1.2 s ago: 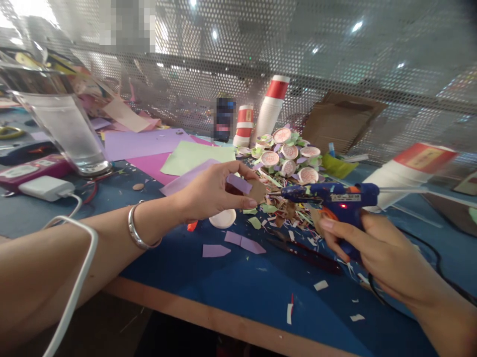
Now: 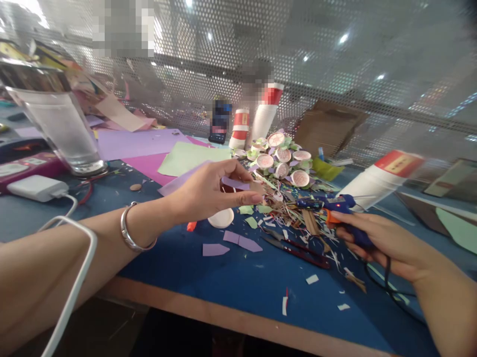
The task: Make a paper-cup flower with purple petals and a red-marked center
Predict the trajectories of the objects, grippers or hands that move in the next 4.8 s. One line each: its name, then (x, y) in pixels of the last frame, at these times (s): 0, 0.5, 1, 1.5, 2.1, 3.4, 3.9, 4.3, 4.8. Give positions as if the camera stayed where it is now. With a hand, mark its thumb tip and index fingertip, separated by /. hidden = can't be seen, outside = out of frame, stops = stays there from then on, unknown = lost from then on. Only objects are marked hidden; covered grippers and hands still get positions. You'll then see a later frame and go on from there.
blue hot glue gun: (341, 210) (336, 210) (330, 215) (321, 223) hidden hidden hidden hidden hidden
brown cardboard piece with purple petal: (256, 189) (256, 191) (251, 191) (249, 189) (252, 193) (256, 200) stops
purple paper petal: (250, 245) (250, 245) (250, 245) (256, 229) (263, 210) stops
left hand: (263, 198)/(249, 185) (263, 200)/(250, 186) (250, 206)/(250, 183) (250, 204)/(248, 182) (254, 207)/(252, 183) (253, 214)/(259, 191) (255, 216)/(260, 191) stops
right hand: (327, 212)/(342, 232) (325, 208)/(329, 225) (278, 227)/(281, 233) (250, 245)/(250, 248) (264, 210)/(264, 214) (263, 204)/(270, 211) (263, 205)/(269, 207) (259, 206)/(265, 206) (257, 211)/(267, 209)

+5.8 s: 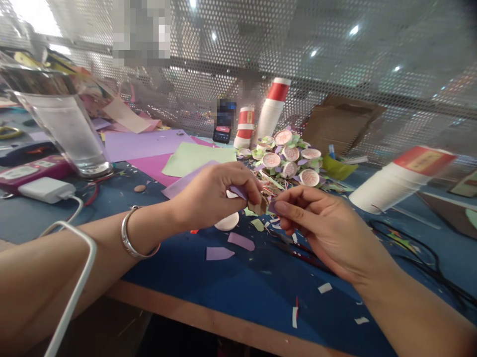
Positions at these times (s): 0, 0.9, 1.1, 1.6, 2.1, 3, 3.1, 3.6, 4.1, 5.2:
brown cardboard piece with purple petal: (259, 203) (261, 209) (261, 211) (263, 210) (266, 209) (266, 194) (265, 194) (265, 198) (264, 198) (271, 197)
purple paper petal: (272, 206) (271, 211) (271, 212) (275, 216) (279, 213) (280, 201) (280, 201) hidden hidden (283, 210)
left hand: (240, 200)/(259, 206) (245, 206)/(265, 215) (248, 206)/(266, 215) (250, 206)/(276, 207) (262, 226)/(285, 184) (262, 208)/(257, 189) (264, 209)/(256, 192) (263, 212)/(255, 194) (261, 210)/(253, 196) (253, 216)/(243, 198)
right hand: (273, 207)/(277, 206) (268, 214)/(276, 212) (269, 211)/(272, 212) (269, 210)/(275, 219) (273, 208)/(279, 219) (268, 203)/(267, 208) (269, 202)/(267, 209) (266, 204)/(265, 212) (265, 205)/(267, 195) (266, 209)/(270, 184)

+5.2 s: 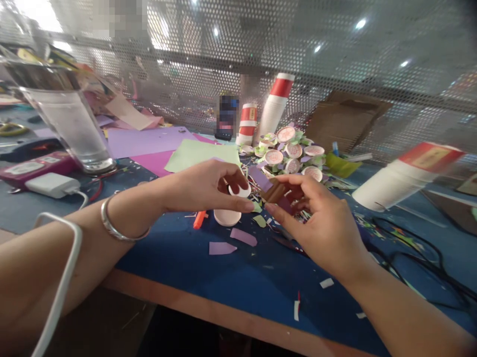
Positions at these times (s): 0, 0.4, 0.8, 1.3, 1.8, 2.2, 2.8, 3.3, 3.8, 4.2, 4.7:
brown cardboard piece with purple petal: (274, 192) (272, 196) (274, 191) (268, 196) (254, 219) (247, 227) (245, 229) stops
purple paper petal: (285, 205) (283, 208) hidden hidden hidden (263, 236) (260, 241) stops
white paper cup bottom: (227, 214) (229, 212) (243, 197) (239, 181) (229, 158) (232, 163) (254, 181) (259, 192) (259, 190) (238, 169) (247, 167)
dark red-handled scissors: (294, 246) (294, 246) (294, 246) (294, 246) (294, 246) (294, 246) (294, 246) (294, 246) (294, 246) (294, 246) (304, 240)
left hand: (256, 211)/(245, 194) (230, 225)/(229, 204) (241, 217)/(246, 188) (243, 202)/(244, 173) (233, 173)/(234, 146) (234, 178)/(240, 150) (249, 202)/(269, 165) (254, 212)/(276, 172) (258, 215)/(267, 184) (250, 185)/(239, 161) (252, 182)/(255, 159)
right hand: (268, 204)/(272, 180) (267, 207)/(268, 182) (269, 205)/(273, 181) (265, 208)/(265, 185) (249, 230)/(249, 213) (246, 235)/(245, 215) (271, 201)/(270, 210) (271, 201)/(271, 212) (273, 199)/(273, 212) (287, 196)/(294, 212) (300, 251)/(309, 259)

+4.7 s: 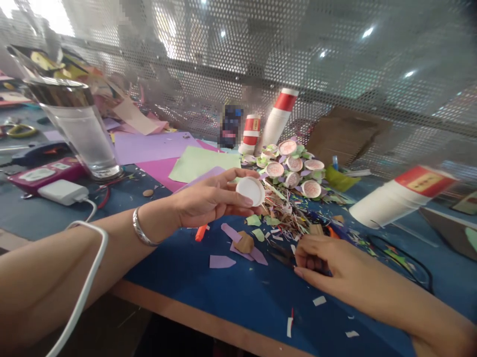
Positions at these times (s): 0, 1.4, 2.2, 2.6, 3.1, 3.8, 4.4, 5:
white paper cup bottom: (250, 191) (259, 202) (258, 209) (258, 210) (259, 212) (260, 214) (261, 215) (261, 211)
dark red-handled scissors: (300, 261) (300, 217) (289, 223) (288, 223) (291, 222) (294, 225) (297, 224) (299, 208)
left hand: (253, 204)/(257, 179) (261, 218)/(274, 192) (249, 224)/(274, 200) (247, 226)/(274, 202) (246, 229)/(274, 206) (244, 229)/(271, 207) (247, 231)/(271, 210) (260, 205)/(267, 203)
right hand: (296, 267)/(304, 275) (289, 218)/(278, 217) (281, 226)/(264, 226) (281, 228)/(267, 229) (288, 227)/(272, 227) (290, 228)/(273, 228) (292, 225)/(276, 230) (293, 222)/(285, 214)

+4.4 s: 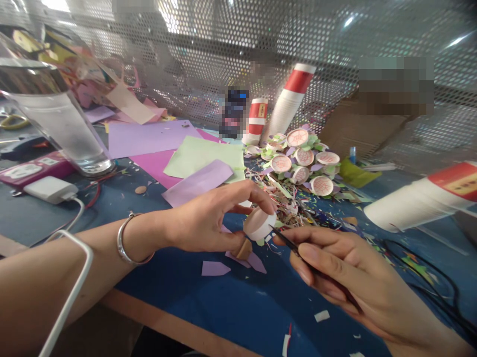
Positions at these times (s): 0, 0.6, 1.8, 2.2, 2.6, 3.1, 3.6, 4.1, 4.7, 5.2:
white paper cup bottom: (259, 224) (260, 220) (258, 259) (259, 252) (260, 255) (260, 227) (262, 236) (261, 244) (259, 251) (254, 250)
dark red-handled scissors: (302, 254) (305, 228) (292, 231) (298, 232) (295, 234) (295, 238) (296, 247) (297, 249) (295, 253) (303, 241)
left hand: (243, 240)/(271, 220) (258, 213)/(267, 210) (273, 251)/(266, 221) (267, 252)/(269, 232) (272, 256)/(257, 256) (270, 221)/(258, 227) (271, 237)/(259, 241) (277, 247)/(258, 243) (281, 254)/(259, 248) (274, 247)/(262, 247)
right hand: (296, 242)/(277, 241) (297, 235)/(289, 220) (263, 243)/(271, 222) (272, 238)/(274, 226) (274, 232)/(271, 228) (281, 243)/(275, 225) (281, 247)/(273, 229) (286, 251)/(275, 235) (283, 254)/(269, 239) (280, 242)/(277, 241)

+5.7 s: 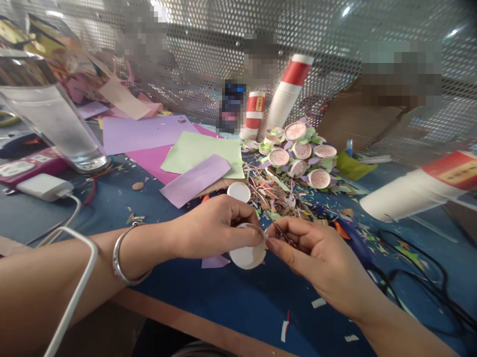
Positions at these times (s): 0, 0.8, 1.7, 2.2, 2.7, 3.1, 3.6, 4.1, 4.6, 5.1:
white paper cup bottom: (247, 246) (247, 258) (249, 227) (253, 226) (255, 233) (256, 239) (257, 233) (253, 224) (258, 226) (268, 233)
dark red-handled scissors: (288, 240) (286, 252) (292, 229) (284, 228) (284, 232) (285, 239) (282, 229) (284, 221) (291, 227) (298, 224)
left hand: (263, 240)/(257, 247) (277, 261)/(263, 257) (282, 227)/(261, 231) (276, 224)/(264, 232) (272, 231)/(262, 242) (276, 240)/(263, 249) (283, 232)/(262, 242) (271, 224)/(258, 224) (284, 224)/(259, 218) (279, 228)/(279, 222)
right hand: (260, 247)/(265, 243) (263, 256)/(269, 263) (271, 229)/(270, 232) (274, 230)/(280, 251) (272, 234)/(279, 254) (273, 241)/(279, 259) (280, 230)/(288, 255) (282, 220)/(288, 246) (273, 229)/(273, 231) (281, 230)/(276, 230)

